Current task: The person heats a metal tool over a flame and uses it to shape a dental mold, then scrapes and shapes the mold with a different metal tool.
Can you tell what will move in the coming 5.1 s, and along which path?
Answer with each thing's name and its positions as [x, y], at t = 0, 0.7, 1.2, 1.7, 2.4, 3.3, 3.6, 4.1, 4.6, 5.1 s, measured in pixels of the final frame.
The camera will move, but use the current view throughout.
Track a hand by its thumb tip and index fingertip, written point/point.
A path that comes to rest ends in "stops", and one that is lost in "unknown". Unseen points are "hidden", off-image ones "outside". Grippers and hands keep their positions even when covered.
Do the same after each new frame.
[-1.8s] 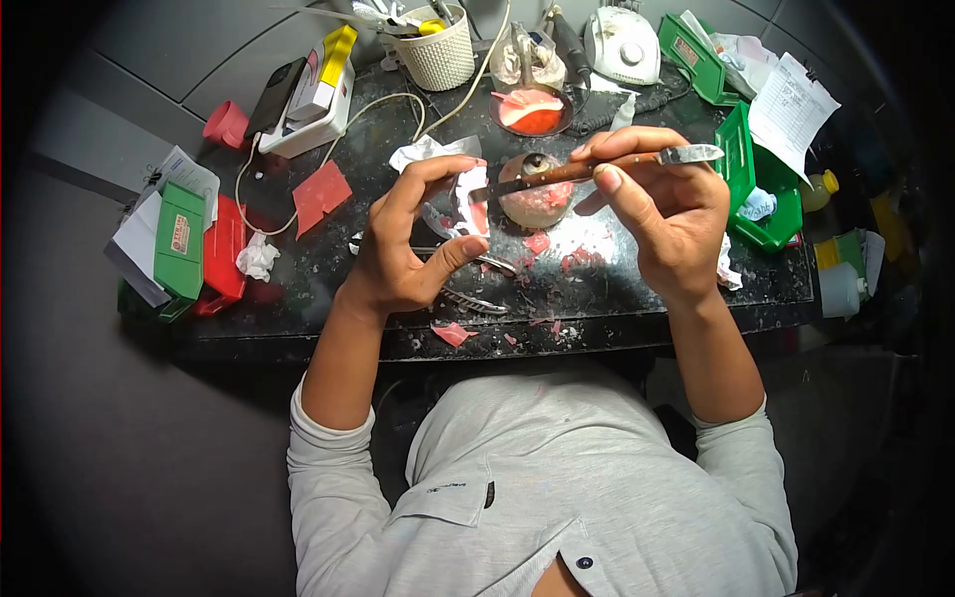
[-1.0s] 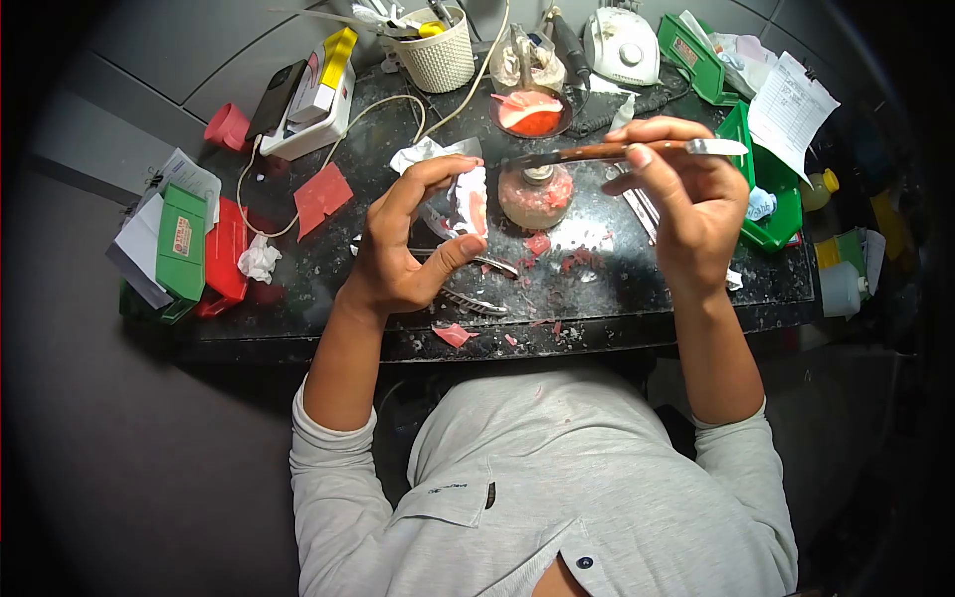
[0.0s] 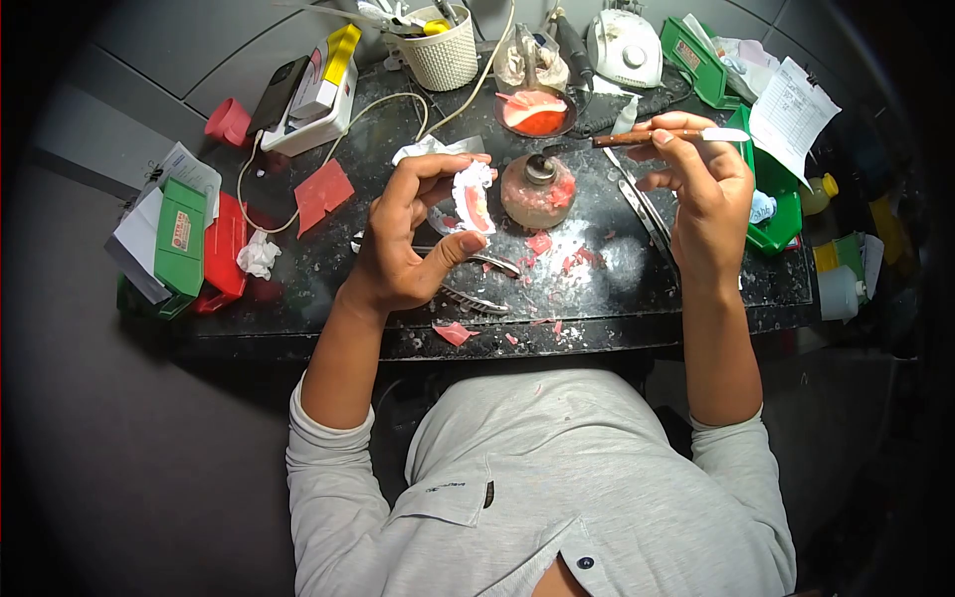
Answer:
wax knife with wooden handle: [639, 137] [594, 166] [595, 172] [597, 169] [636, 139] [603, 171] [600, 169] [652, 124] [636, 148] [599, 176]
left hand: [490, 239]/[467, 158] [489, 248]/[469, 166] [490, 245]/[470, 165] [493, 245]/[472, 169] [496, 242]/[475, 165] [492, 240]/[476, 166] [493, 240]/[477, 163] [495, 236]/[468, 155] [498, 242]/[465, 157] [501, 255]/[470, 160]
right hand: [663, 127]/[653, 117] [618, 165]/[604, 139] [617, 168]/[605, 143] [616, 167]/[606, 144] [663, 129]/[657, 113] [642, 165]/[634, 136] [636, 164]/[629, 135] [677, 134]/[684, 107] [676, 142]/[674, 117] [637, 164]/[632, 137]

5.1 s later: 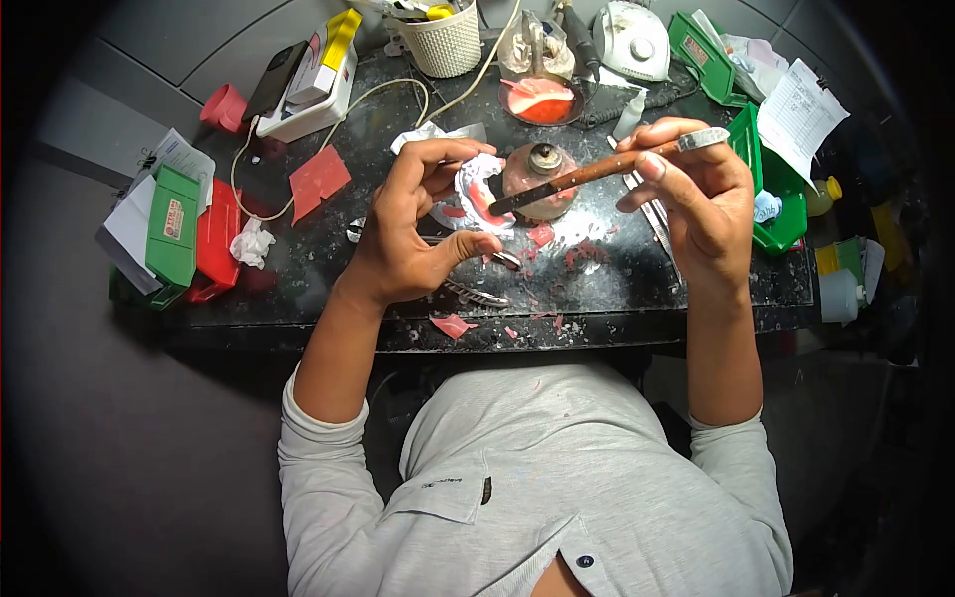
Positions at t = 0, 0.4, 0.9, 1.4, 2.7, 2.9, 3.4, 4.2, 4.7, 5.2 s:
wax knife with wooden handle: [609, 167] [605, 166] [640, 147] [610, 167] [640, 133] [602, 157] [597, 155] [596, 165] [597, 155] [602, 155]
left hand: [504, 246]/[473, 147] [500, 246]/[476, 151] [503, 231]/[472, 154] [501, 234]/[483, 160] [500, 234]/[485, 149] [504, 236]/[487, 151] [505, 240]/[491, 155] [501, 238]/[491, 150] [494, 240]/[491, 150] [488, 232]/[488, 146]
right hand: [648, 157]/[644, 129] [640, 159]/[637, 131] [681, 139]/[676, 115] [651, 161]/[644, 132] [678, 130]/[678, 112] [645, 145]/[638, 127] [637, 150]/[630, 126] [637, 150]/[632, 130] [641, 143]/[634, 124] [646, 149]/[638, 125]

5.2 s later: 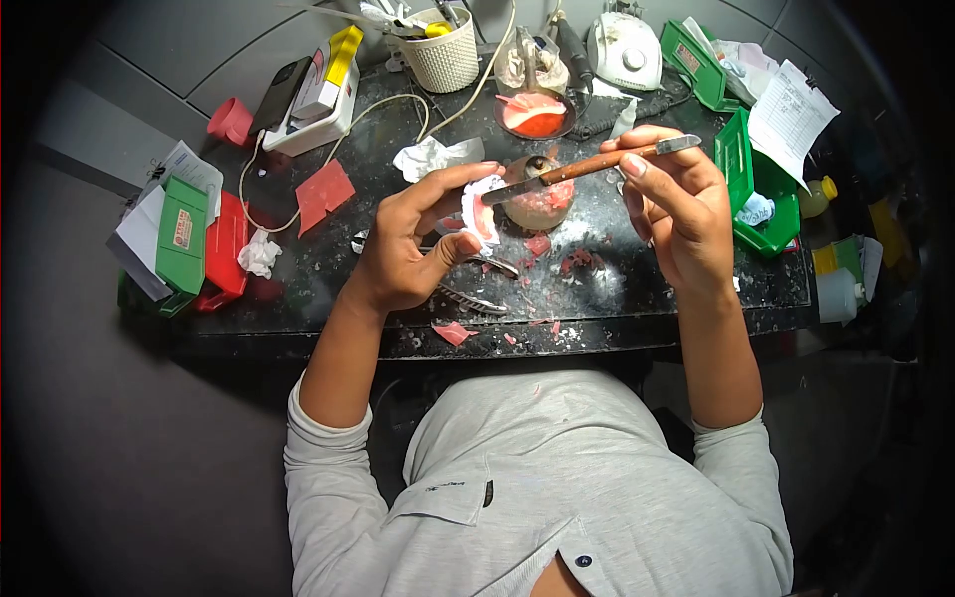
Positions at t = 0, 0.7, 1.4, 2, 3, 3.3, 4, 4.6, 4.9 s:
white dental mold with pink wax: [479, 210] [482, 211] [484, 212] [485, 212] [474, 211] [446, 178] [360, 149] [341, 147] [354, 147]
wax knife with wooden handle: [591, 166] [601, 167] [596, 166] [589, 170] [607, 173] [677, 150] [637, 161] [617, 223] [617, 223]
right hand: [632, 159]/[625, 135] [644, 163]/[638, 133] [631, 152]/[625, 135] [627, 157]/[623, 141] [646, 156]/[639, 139] [787, 131]/[754, 98] [647, 170]/[626, 142] [696, 198]/[695, 145] [679, 267]/[685, 268]

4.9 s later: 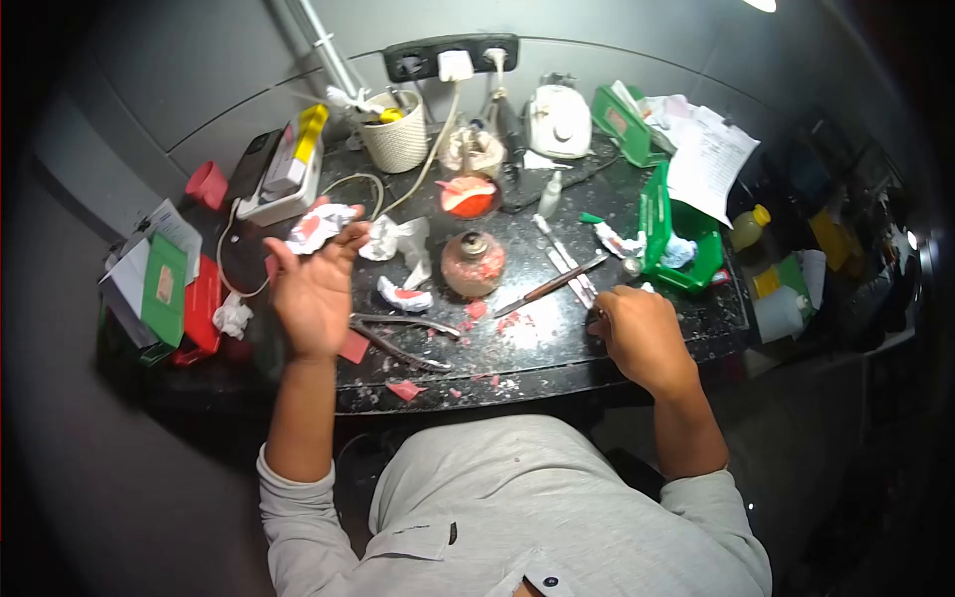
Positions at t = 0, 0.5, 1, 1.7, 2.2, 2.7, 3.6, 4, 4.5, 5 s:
white dental mold with pink wax: [319, 227] [359, 318] [378, 336] [402, 342] [415, 355] [412, 354] [413, 365] [414, 378] [415, 383] [417, 385]
flat steel scalpel: [575, 285] [576, 285] [682, 216] [493, 326] [461, 353] [459, 354] [469, 347] [463, 347] [458, 345] [457, 341]
left hand: [262, 237]/[329, 196] [266, 308]/[392, 255] [282, 308]/[404, 259] [322, 301]/[439, 302] [366, 296]/[446, 306] [374, 308]/[440, 311] [376, 308]/[448, 323] [381, 313]/[457, 334] [390, 314]/[468, 337] [398, 316]/[477, 341]
right hand: [605, 316]/[610, 315] [625, 299]/[629, 287] [687, 254]/[683, 253] [491, 338]/[484, 319] [455, 365]/[448, 354] [452, 363]/[446, 352] [462, 364]/[453, 358] [463, 375]/[456, 367] stops

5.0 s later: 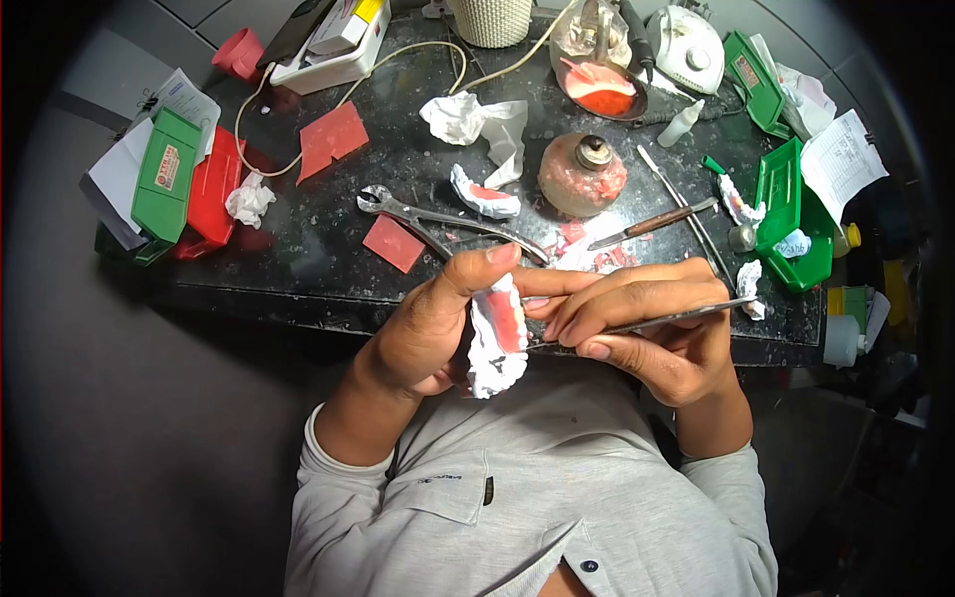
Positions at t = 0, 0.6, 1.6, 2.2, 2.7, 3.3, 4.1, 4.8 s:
white dental mold with pink wax: [498, 331] [506, 331] [508, 315] [515, 316] [517, 311] [513, 309] [523, 297] [502, 287]
flat steel scalpel: [642, 324] [643, 311] [636, 334] [637, 314] [632, 339] [640, 329] [639, 327] [679, 292]
left hand: [495, 230]/[586, 284] [515, 232]/[580, 271] [479, 224]/[555, 261] [484, 221]/[558, 248] [486, 216]/[556, 242] [476, 215]/[558, 244] [476, 214]/[555, 236] [431, 201]/[533, 230]
right hand: [582, 344]/[574, 335] [590, 337]/[585, 325] [570, 332]/[566, 327] [581, 327]/[573, 317] [566, 325]/[563, 315] [574, 327]/[569, 321] [575, 315]/[573, 307] [644, 306]/[626, 285]

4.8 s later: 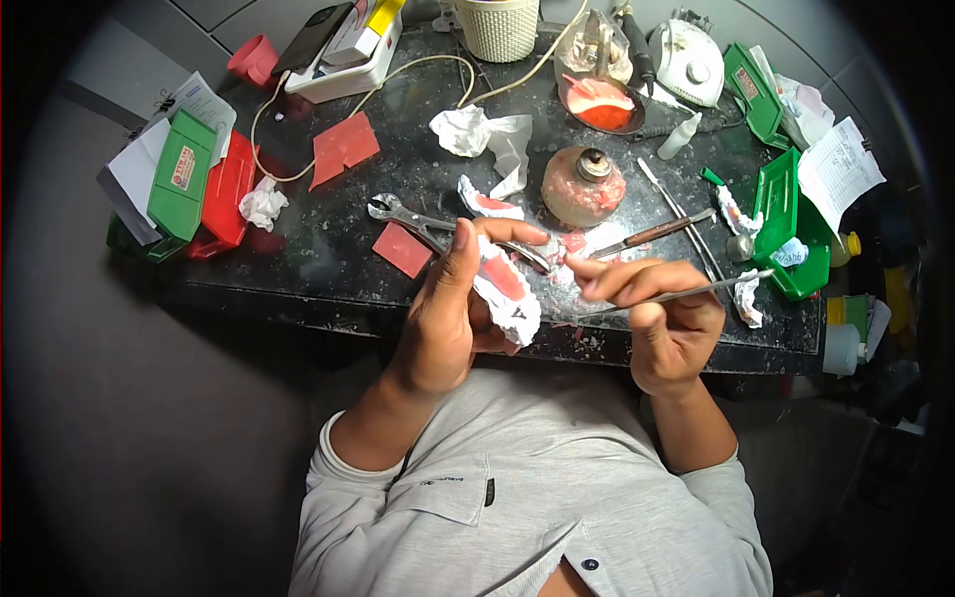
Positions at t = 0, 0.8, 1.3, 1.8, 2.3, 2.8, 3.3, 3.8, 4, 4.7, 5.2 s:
white dental mold with pink wax: [504, 291] [500, 311] [504, 316] [510, 314] [511, 309] [515, 303] stops
flat steel scalpel: [671, 296] [624, 358] [626, 346] [639, 325] [630, 330] [634, 328] [635, 324] [637, 320] [635, 315] [691, 297] [610, 399]
left hand: [440, 209]/[535, 239] [464, 219]/[543, 278] [469, 223]/[547, 277] [488, 223]/[573, 285] [484, 216]/[563, 274] [485, 217]/[565, 270] [485, 219]/[569, 267] [494, 213]/[562, 284] [493, 213]/[567, 278] [467, 227]/[545, 251] [484, 239]/[548, 244]
right hand: [638, 308]/[621, 290] [555, 352]/[550, 333] [560, 348]/[552, 336] [589, 341]/[574, 328] [568, 344]/[558, 330] [571, 335]/[561, 326] [578, 330]/[563, 320] [582, 332]/[565, 325] [581, 328]/[565, 316] [676, 320]/[648, 294] [546, 357]/[540, 308]

